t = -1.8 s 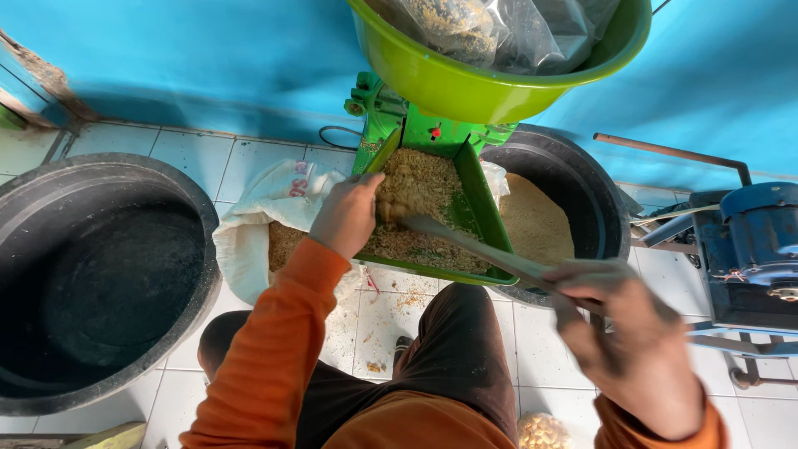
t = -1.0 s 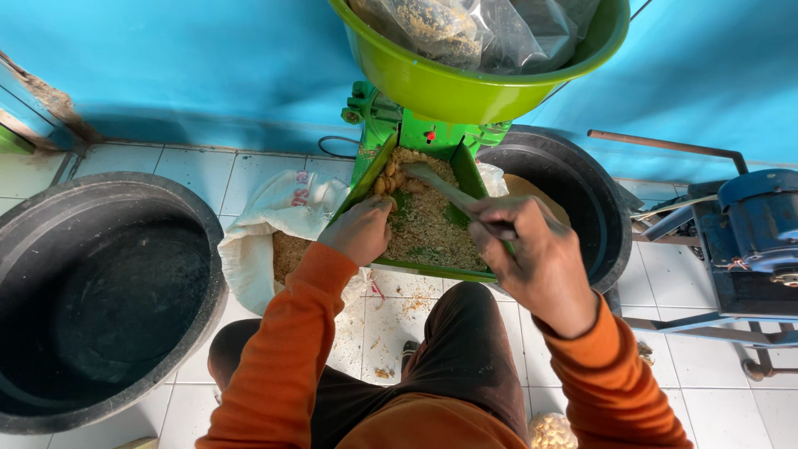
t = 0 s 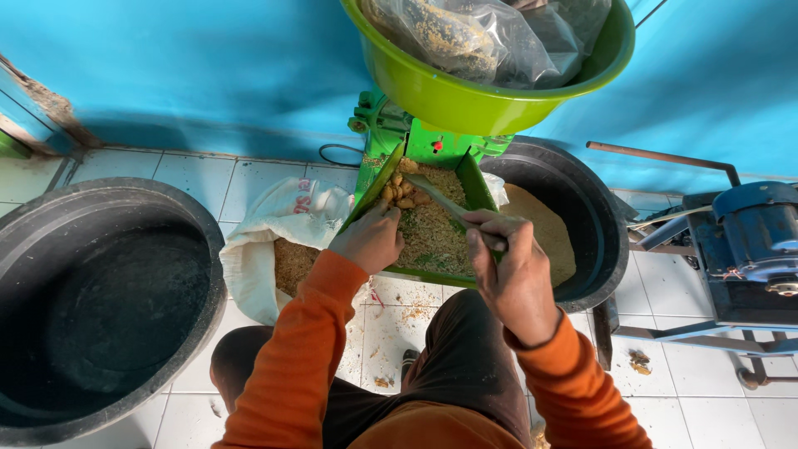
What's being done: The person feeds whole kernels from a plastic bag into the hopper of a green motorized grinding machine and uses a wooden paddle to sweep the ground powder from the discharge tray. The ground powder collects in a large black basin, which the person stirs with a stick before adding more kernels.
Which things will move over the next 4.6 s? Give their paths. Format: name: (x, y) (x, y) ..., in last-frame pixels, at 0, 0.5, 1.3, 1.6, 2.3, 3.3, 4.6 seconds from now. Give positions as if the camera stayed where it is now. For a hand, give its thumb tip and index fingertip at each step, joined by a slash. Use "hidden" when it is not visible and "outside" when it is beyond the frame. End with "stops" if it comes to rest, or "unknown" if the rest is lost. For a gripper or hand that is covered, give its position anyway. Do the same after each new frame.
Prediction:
wooden paddle: (446, 203) (446, 206) (442, 201) (473, 211) (467, 215) (506, 249) (291, 127)
left hand: (397, 236)/(392, 217) (398, 235)/(391, 217) (396, 237)/(389, 223) (395, 238)/(388, 220) (396, 232)/(397, 220) (396, 245)/(394, 213) (346, 161)/(347, 165)
right hand: (480, 237)/(501, 233) (476, 231)/(496, 231) (457, 230)/(476, 223) (512, 250)/(534, 245) (498, 257)/(517, 249) (606, 276)/(638, 253) (428, 249)/(384, 246)

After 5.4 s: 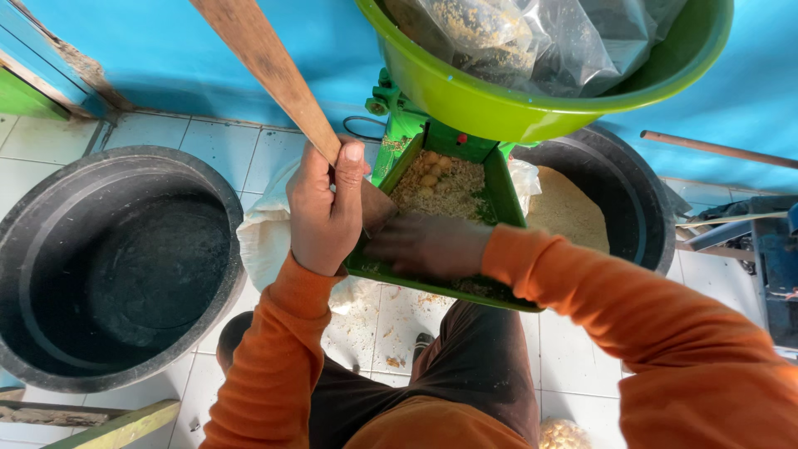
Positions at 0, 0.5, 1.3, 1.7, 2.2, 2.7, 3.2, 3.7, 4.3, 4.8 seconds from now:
wooden paddle: (303, 112) (336, 122) (334, 127) (334, 123) (336, 125) (581, 286) (571, 275) (523, 239) (513, 230) (493, 233)
left hand: (355, 150)/(356, 151) (386, 180)/(385, 181) (381, 182)/(376, 182) (382, 180)/(374, 180) (380, 182)/(375, 180) (516, 276)/(514, 257) (449, 198)/(436, 176) (427, 180)/(434, 160) (426, 190)/(430, 177) (422, 186)/(426, 151)
right hand: (400, 269)/(374, 246) (457, 242)/(452, 240) (466, 225)/(466, 223) (458, 224)/(461, 218) (501, 253)/(494, 241) (670, 391)/(726, 336) (660, 364)/(723, 373) (550, 280)/(572, 287) (556, 282)/(579, 284) (514, 279)/(531, 280)

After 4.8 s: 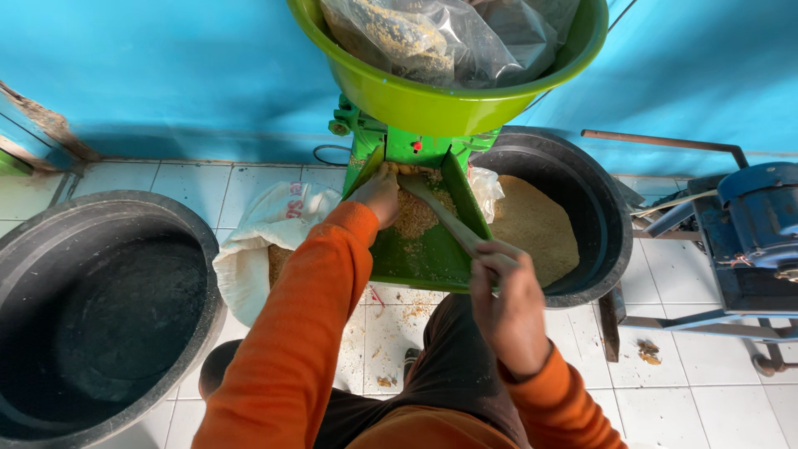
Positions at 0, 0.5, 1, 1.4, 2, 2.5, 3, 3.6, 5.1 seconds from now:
wooden paddle: (450, 221) (461, 215) (450, 221) (457, 229) (427, 222) (475, 237) (443, 224) (497, 274) (430, 221)
left hand: (391, 199)/(390, 168) (391, 203)/(400, 188) (380, 218)/(381, 212) (376, 220)/(379, 212) (375, 235)/(374, 227) (379, 237)/(377, 217) (382, 240)/(383, 220) (389, 245)/(398, 238) (387, 241)/(392, 222)
right hand: (474, 260)/(487, 256) (482, 262)/(496, 265) (469, 262)/(484, 259) (482, 277)/(500, 271) (444, 278)/(456, 273) (505, 280)/(521, 281) (463, 271)/(473, 268) (547, 308)/(569, 303) (447, 267)/(452, 260)

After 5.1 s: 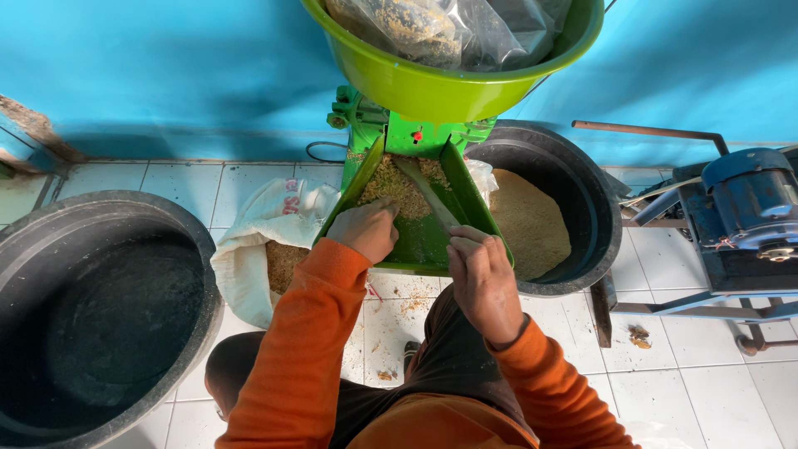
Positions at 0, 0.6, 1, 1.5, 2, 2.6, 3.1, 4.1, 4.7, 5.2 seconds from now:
wooden paddle: (436, 205) (457, 202) (450, 204) (440, 247) (422, 262) (427, 208) (446, 211) (448, 208) (435, 213) (438, 204)
left hand: (390, 229)/(394, 211) (395, 228)/(392, 227) (394, 227)/(391, 219) (364, 194)/(368, 172) (350, 191)/(357, 163) (379, 220)/(385, 198) (382, 223)/(390, 206) (384, 227)/(389, 214) stops
right hand: (453, 249)/(459, 242) (482, 245)/(489, 240) (467, 246)/(475, 243) (474, 296)/(492, 287) (462, 324)/(474, 310) (439, 255)/(446, 249) (460, 248)/(467, 247) (463, 250)/(469, 245) (449, 256)/(457, 250) (452, 251)/(456, 244)

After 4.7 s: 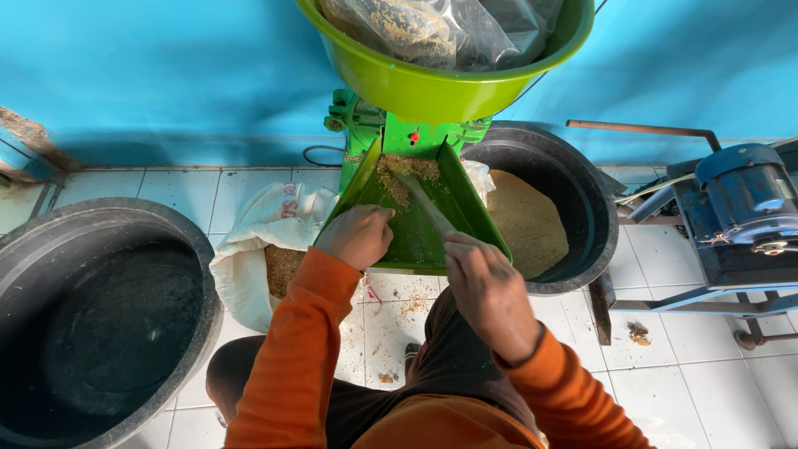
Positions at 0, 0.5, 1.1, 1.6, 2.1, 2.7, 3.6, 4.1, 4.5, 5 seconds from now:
wooden paddle: (434, 212) (436, 203) (448, 208) (451, 218) (443, 218) (475, 243) (446, 200) (463, 249) (448, 227) (421, 218)
left hand: (385, 228)/(390, 215) (384, 230)/(389, 216) (384, 229)/(389, 216) (384, 228)/(389, 212) (383, 227)/(389, 213) (384, 228)/(390, 214) (384, 230)/(389, 216) (382, 227)/(381, 224) stops
right hand: (449, 254)/(456, 248) (451, 249)/(455, 242) (457, 250)/(460, 242) (464, 262)/(466, 249) (466, 272)/(468, 257) (509, 302)/(519, 293) (457, 242)/(459, 233) (517, 303)/(524, 288) (469, 274)/(474, 264) (441, 261)/(444, 251)

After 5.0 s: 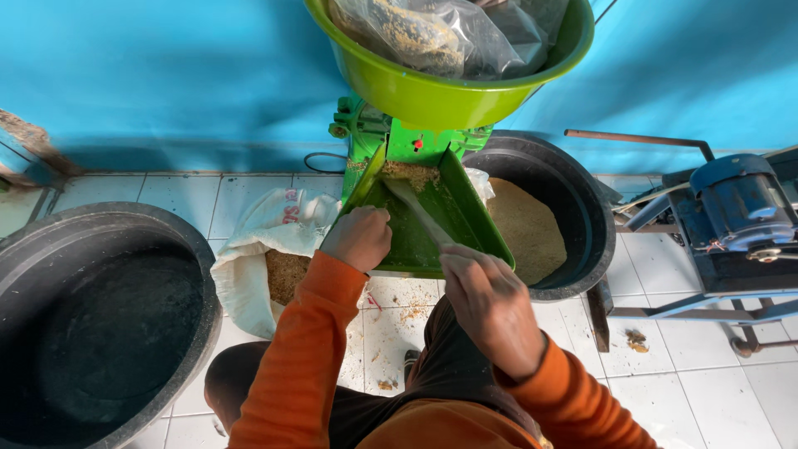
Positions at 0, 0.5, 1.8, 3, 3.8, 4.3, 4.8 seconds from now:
wooden paddle: (428, 222) (475, 243) (454, 202) (441, 203) (470, 218) (447, 209) (511, 209)
left hand: (381, 225)/(380, 226) (386, 230)/(384, 228) (388, 230)/(388, 226) (387, 231)/(389, 224) (389, 230)/(389, 224) (388, 224)/(386, 219) (350, 189)/(350, 166)
right hand: (447, 264)/(451, 254) (516, 305)/(520, 293) (473, 243)/(475, 234) (452, 239)/(449, 230) (499, 256)/(503, 247) (474, 251)/(475, 241) (604, 243)/(613, 238)

